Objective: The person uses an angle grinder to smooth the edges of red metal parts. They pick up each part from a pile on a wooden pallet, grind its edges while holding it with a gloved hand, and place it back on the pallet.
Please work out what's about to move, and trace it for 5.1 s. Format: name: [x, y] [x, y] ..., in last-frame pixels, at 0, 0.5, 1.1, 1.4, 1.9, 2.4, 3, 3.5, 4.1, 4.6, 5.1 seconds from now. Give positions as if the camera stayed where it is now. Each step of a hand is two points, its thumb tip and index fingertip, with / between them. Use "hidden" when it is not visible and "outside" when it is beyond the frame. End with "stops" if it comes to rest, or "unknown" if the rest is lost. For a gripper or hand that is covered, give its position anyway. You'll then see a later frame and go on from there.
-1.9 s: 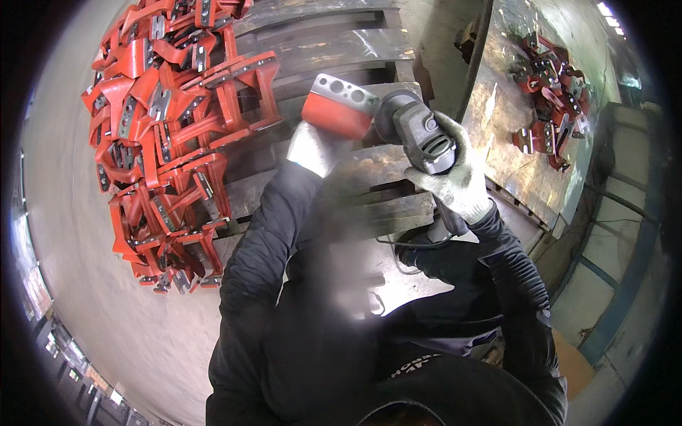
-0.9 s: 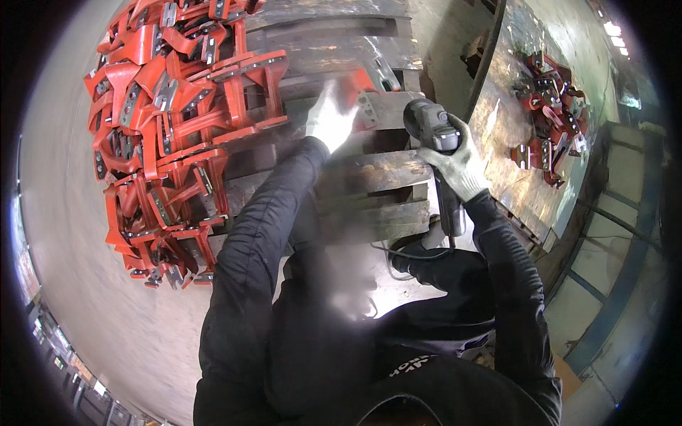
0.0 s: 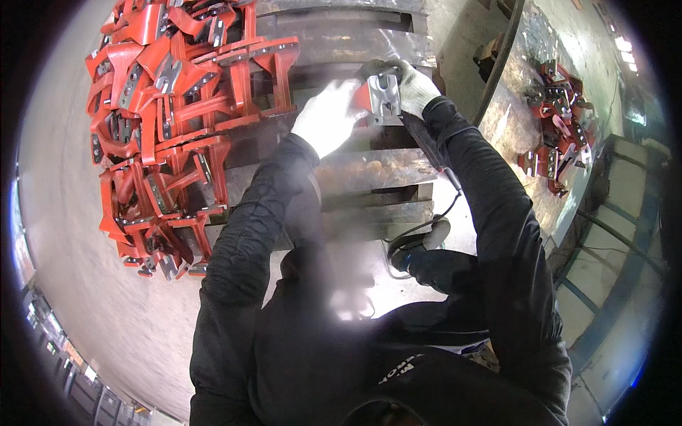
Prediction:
dark grey angle grinder: [416, 126] [413, 151] [416, 165] [397, 154] [403, 151] [411, 146] [410, 149] [410, 139] [405, 125] [405, 122] [398, 125]
red metal bracket: [370, 98] [369, 96] [389, 91] [384, 93] stops
left hand: [362, 111]/[351, 83] [364, 110]/[351, 84] [380, 106]/[373, 80] [373, 106]/[369, 77] [376, 107]/[369, 85] [377, 108]/[370, 77] stops
right hand: [382, 88]/[390, 64] [390, 122]/[401, 99] [395, 159]/[422, 129] [379, 166]/[400, 129] [398, 151]/[402, 138] [392, 135]/[406, 112] [397, 149]/[406, 115] [394, 145]/[417, 111] [386, 127]/[406, 95] [376, 111]/[401, 79] [384, 116]/[390, 89]

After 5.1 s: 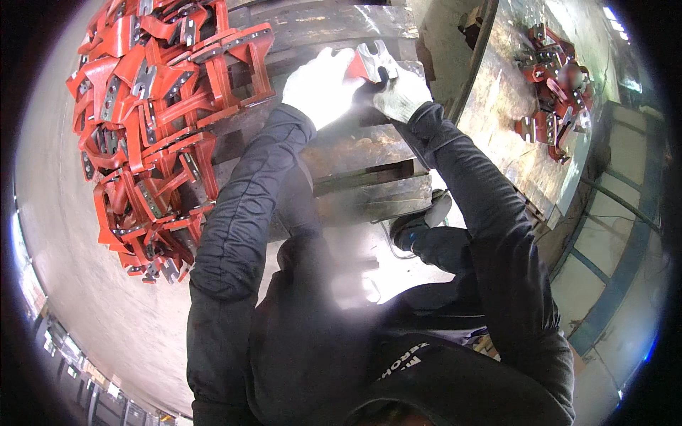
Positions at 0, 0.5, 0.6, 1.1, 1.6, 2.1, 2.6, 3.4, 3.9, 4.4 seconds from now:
dark grey angle grinder: [384, 98] [390, 121] [400, 111] [390, 110] [511, 189] [561, 222] [556, 226] [519, 192] [479, 163] [466, 151]
red metal bracket: [362, 65] [364, 64] [363, 64] [361, 65] [338, 78] [392, 86] [579, 109] hidden hidden hidden
red metal bracket: hidden hidden hidden hidden hidden hidden hidden [115, 197] [105, 207] [353, 74]
left hand: [359, 80]/[345, 51] [362, 81]/[347, 51] [362, 80]/[347, 51] [358, 82]/[342, 52] [329, 89]/[316, 59] [409, 77]/[388, 53] [584, 113]/[568, 89] [119, 216]/[99, 214] [109, 235]/[94, 228] [339, 107]/[326, 77]
right hand: [367, 90]/[371, 62] [380, 134]/[394, 94] [384, 121]/[403, 84] [379, 122]/[396, 81] [528, 156]/[520, 149] [596, 225]/[580, 211] [599, 230]/[595, 208] [544, 152]/[529, 155] [495, 121]/[488, 117] [460, 123]/[471, 99]

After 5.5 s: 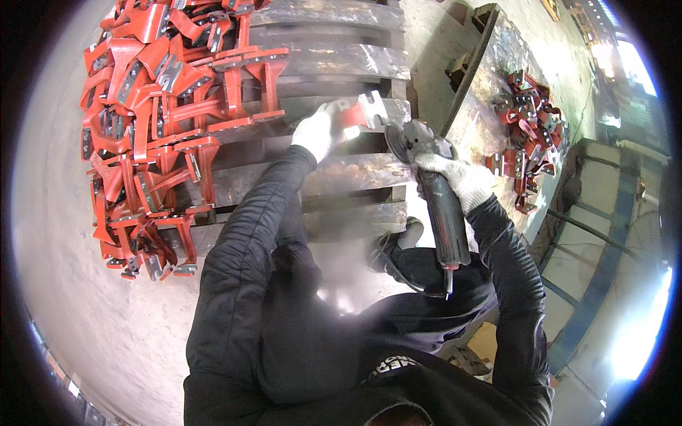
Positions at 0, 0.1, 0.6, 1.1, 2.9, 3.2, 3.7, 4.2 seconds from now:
dark grey angle grinder: [437, 192] [437, 197] [433, 181] [436, 183] [444, 187] [441, 175] [432, 176] [432, 158]
red metal bracket: [357, 114] [361, 113] [364, 111] [366, 112] [358, 90] [352, 148] [381, 163] [377, 151]
left hand: [341, 129]/[336, 106] [343, 129]/[338, 105] [348, 128]/[339, 104] [347, 128]/[340, 103] [351, 114]/[330, 87] [341, 145]/[343, 147] [367, 163]/[375, 156] [356, 136]/[371, 137]
right hand: [424, 172]/[419, 157] [422, 178]/[427, 155] [410, 161]/[431, 128] [412, 164]/[433, 128] [441, 159]/[440, 147] [434, 151]/[447, 132] [421, 153]/[442, 130] [415, 158]/[443, 123]

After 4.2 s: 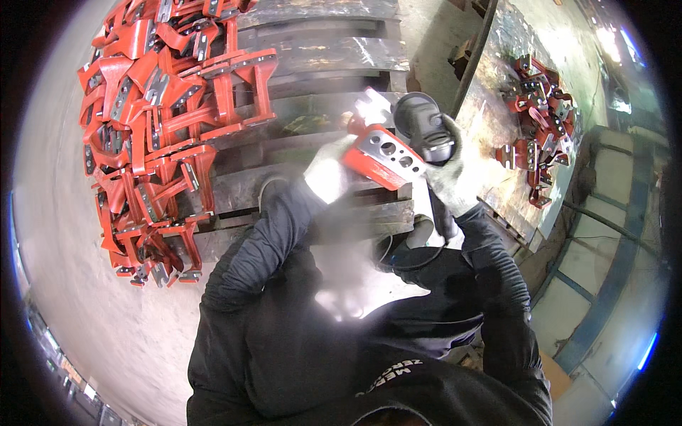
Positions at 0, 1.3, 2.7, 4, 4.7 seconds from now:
dark grey angle grinder: [435, 154] [425, 168] [416, 165] [416, 159] [411, 159]
red metal bracket: [375, 149] [384, 147] [328, 111] [342, 116] [346, 120]
left hand: [352, 134]/[369, 135] [356, 139]/[375, 137] [329, 110]/[312, 109] [336, 121]/[342, 115] [338, 111]/[362, 103]
right hand: [416, 156]/[445, 116] [415, 163]/[420, 134] [402, 178]/[421, 129] [398, 163]/[429, 117] [389, 171]/[418, 119]

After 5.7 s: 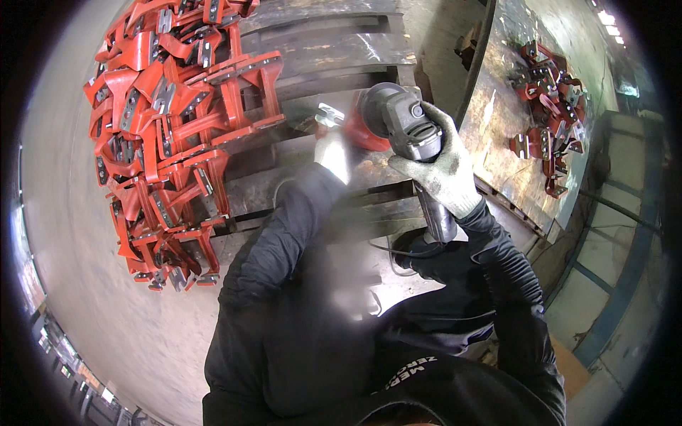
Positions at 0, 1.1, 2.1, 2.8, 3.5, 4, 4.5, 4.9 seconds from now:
dark grey angle grinder: [420, 149] [425, 154] [419, 148] [445, 152] [398, 115] [398, 126] [395, 173] [378, 144]
red metal bracket: [356, 124] [339, 116] [356, 122] [346, 79] [346, 86] [346, 86] [352, 87] [357, 83]
left hand: [339, 124]/[353, 109] [320, 110]/[338, 108] [339, 119]/[352, 113] [351, 94]/[322, 76] [336, 101]/[328, 76] [338, 99]/[329, 75] [344, 99]/[337, 75] [346, 97]/[342, 72]
right hand: [396, 163]/[425, 105] [408, 177]/[432, 119] [402, 165]/[426, 110] [425, 148]/[452, 110] [357, 91]/[363, 61] [367, 102]/[385, 78] [380, 159]/[382, 133] [367, 156]/[385, 118]

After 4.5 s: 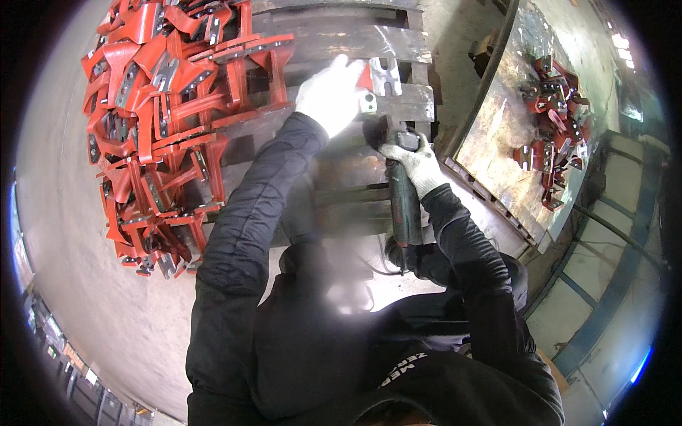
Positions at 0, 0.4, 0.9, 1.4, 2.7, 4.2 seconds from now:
dark grey angle grinder: [402, 173] [388, 141] [397, 117] [399, 122] [394, 110] [395, 135]
right hand: [388, 156]/[393, 130] [375, 151]/[398, 115] [387, 111]/[398, 83] [384, 116]/[389, 88] [388, 109]/[397, 78] [386, 150]/[404, 113]

